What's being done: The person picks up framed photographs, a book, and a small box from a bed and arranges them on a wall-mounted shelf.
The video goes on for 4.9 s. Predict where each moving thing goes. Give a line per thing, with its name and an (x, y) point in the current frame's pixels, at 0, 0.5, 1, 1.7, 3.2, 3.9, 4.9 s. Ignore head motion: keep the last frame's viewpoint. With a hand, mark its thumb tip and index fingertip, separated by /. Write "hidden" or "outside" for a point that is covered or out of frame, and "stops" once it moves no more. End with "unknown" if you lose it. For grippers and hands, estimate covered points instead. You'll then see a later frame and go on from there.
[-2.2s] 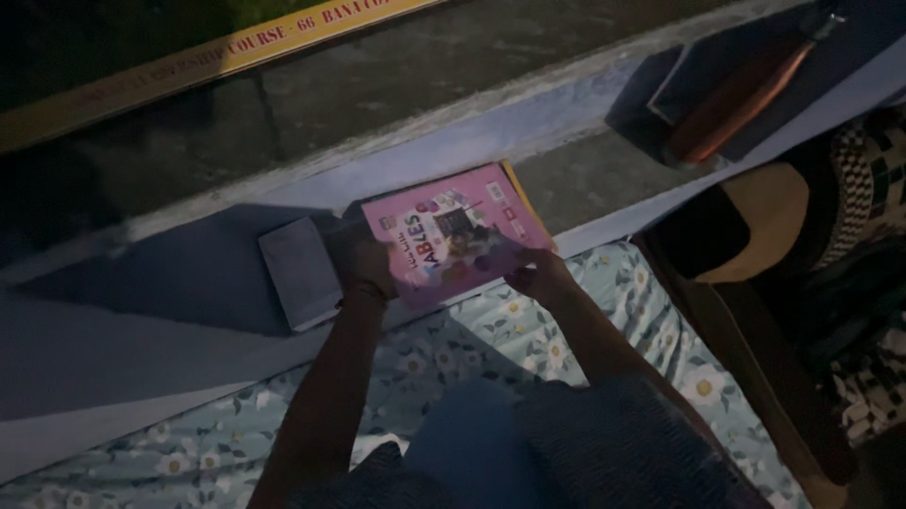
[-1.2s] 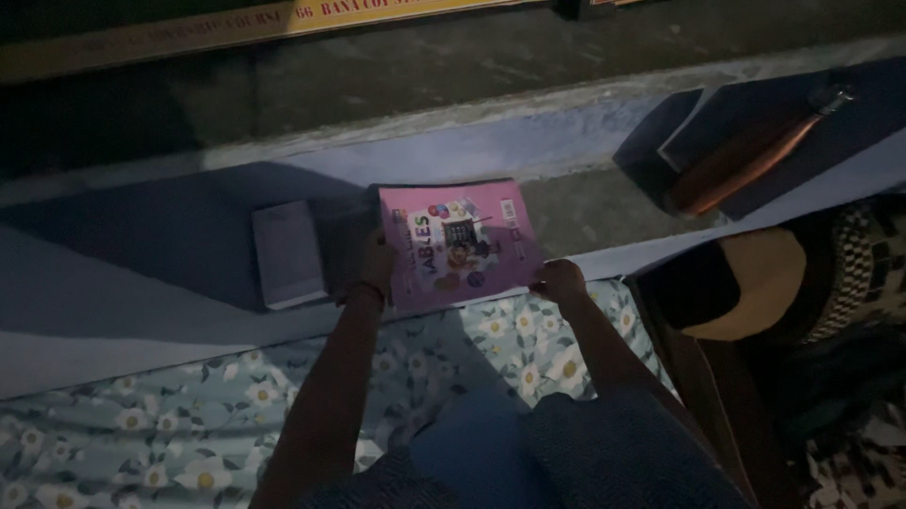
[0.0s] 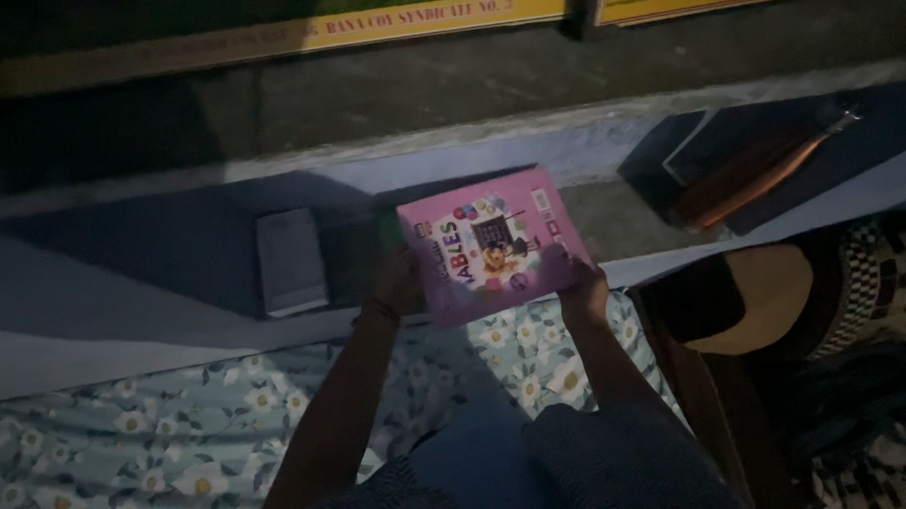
pink Tables book: (493, 245) (571, 237) (586, 229) (577, 219) (591, 231) stops
copper water bottle: (750, 175) (750, 175) (750, 175) (739, 155) (733, 143) (748, 139) (748, 139)
left hand: (418, 252)/(428, 244) (473, 252)/(476, 237) (513, 289)/(513, 252) (529, 317)/(532, 270) (536, 296)/(539, 271) (534, 288)/(543, 264) (483, 288)/(476, 266)
right hand: (577, 261)/(568, 253) (601, 270)/(598, 264) (619, 245)/(620, 237) (773, 133)/(801, 128) (733, 115)/(783, 95) (705, 169)/(748, 151) (571, 283)/(562, 250)

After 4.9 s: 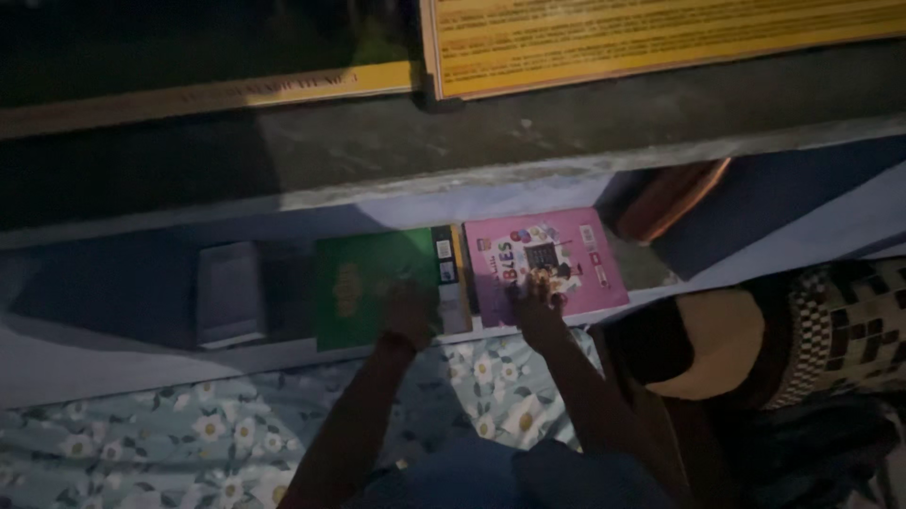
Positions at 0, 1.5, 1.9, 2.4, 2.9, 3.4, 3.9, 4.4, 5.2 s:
pink Tables book: (544, 266) (587, 249) (554, 258) (579, 256) (474, 278) (404, 275) (397, 285) (412, 287) (453, 278)
left hand: (433, 321)/(428, 298) (431, 315)/(431, 294) (437, 306)/(433, 285) (431, 281)/(429, 277) (438, 293)/(434, 263) (345, 271)/(357, 269) (350, 296)/(344, 290) (350, 290)/(341, 280) (389, 280)/(394, 273)
right hand: (521, 321)/(514, 287) (606, 274)/(600, 266) (599, 292)/(598, 287) (592, 286)/(589, 287) (494, 319)/(468, 289) (490, 310)/(500, 297) (475, 310)/(474, 308) (478, 317)/(477, 305) (531, 302)/(540, 277)

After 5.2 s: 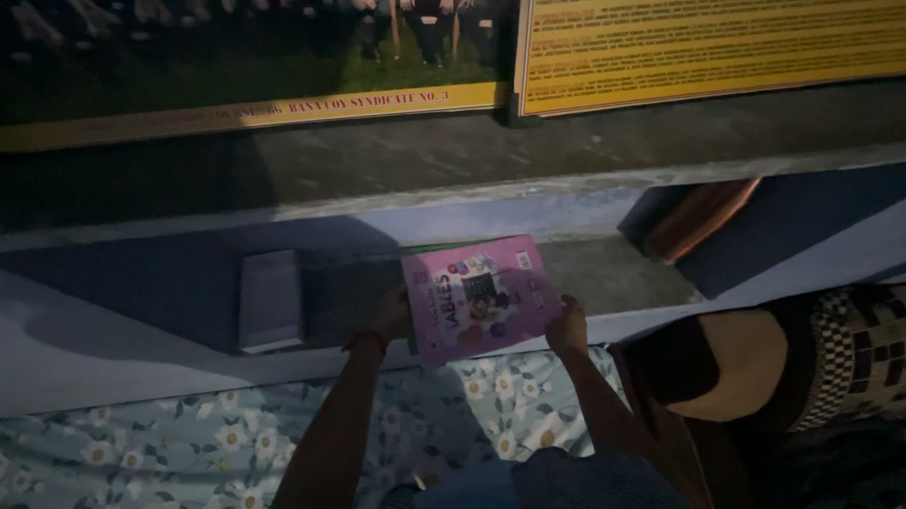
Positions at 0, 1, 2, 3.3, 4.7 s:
pink Tables book: (480, 297) (481, 299) (475, 299) (527, 294) (571, 279)
left hand: (421, 295)/(425, 290) (424, 329)/(408, 301) (415, 321)/(409, 309) (469, 313)/(472, 305) (523, 325)/(516, 298)
right hand: (556, 318)/(564, 294) (544, 320)/(550, 302) (543, 334)/(554, 315) (598, 320)/(609, 305) (591, 324)/(591, 295)

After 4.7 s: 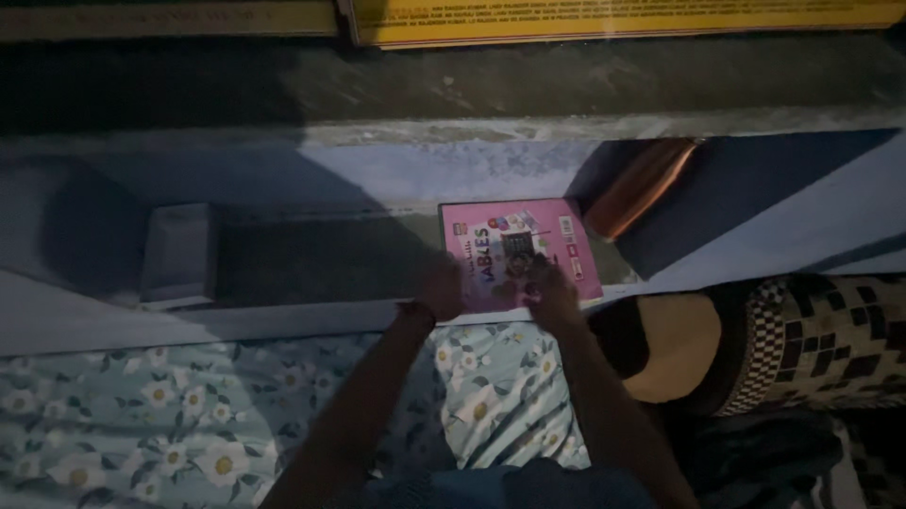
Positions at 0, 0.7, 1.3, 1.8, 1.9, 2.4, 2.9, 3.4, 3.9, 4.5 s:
pink Tables book: (518, 253) (527, 257) (509, 276) stops
small white box: (178, 256) (178, 256) (166, 277) (189, 282) (205, 284) (209, 287) (217, 293) (236, 276) (230, 268) (229, 264)
left hand: (461, 296)/(458, 268) (419, 308)/(409, 279) (220, 299)/(196, 288) (222, 319)/(224, 320) (239, 321)/(243, 321) (243, 311)/(239, 287) (246, 320)/(238, 315) (248, 323)/(255, 293) (220, 312)/(220, 280) (210, 298)/(212, 285)
right hand: (527, 300)/(531, 271) (502, 305)/(498, 288) (397, 322)/(400, 289) (344, 336)/(348, 310) (342, 336)/(347, 310) (328, 332)/(331, 304) (297, 337)/(296, 310) (296, 326)/(287, 285) (295, 314)/(284, 278) (298, 307)/(282, 274)

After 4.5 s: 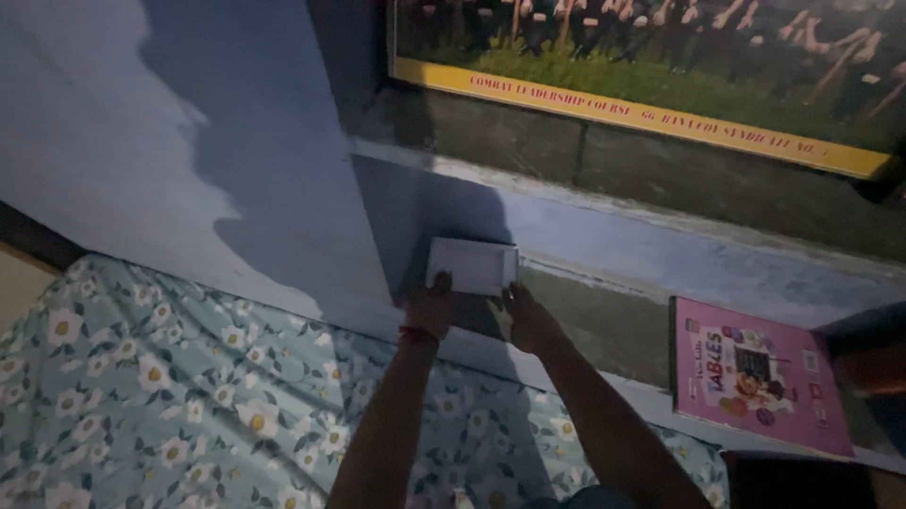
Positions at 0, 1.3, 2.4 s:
small white box: (473, 267) (446, 242) (446, 242)
left hand: (443, 292)/(443, 280) (453, 336)/(457, 318) (512, 350)/(508, 311)
right hand: (515, 325)/(508, 290) (521, 360)/(530, 331) (632, 387)/(633, 357)

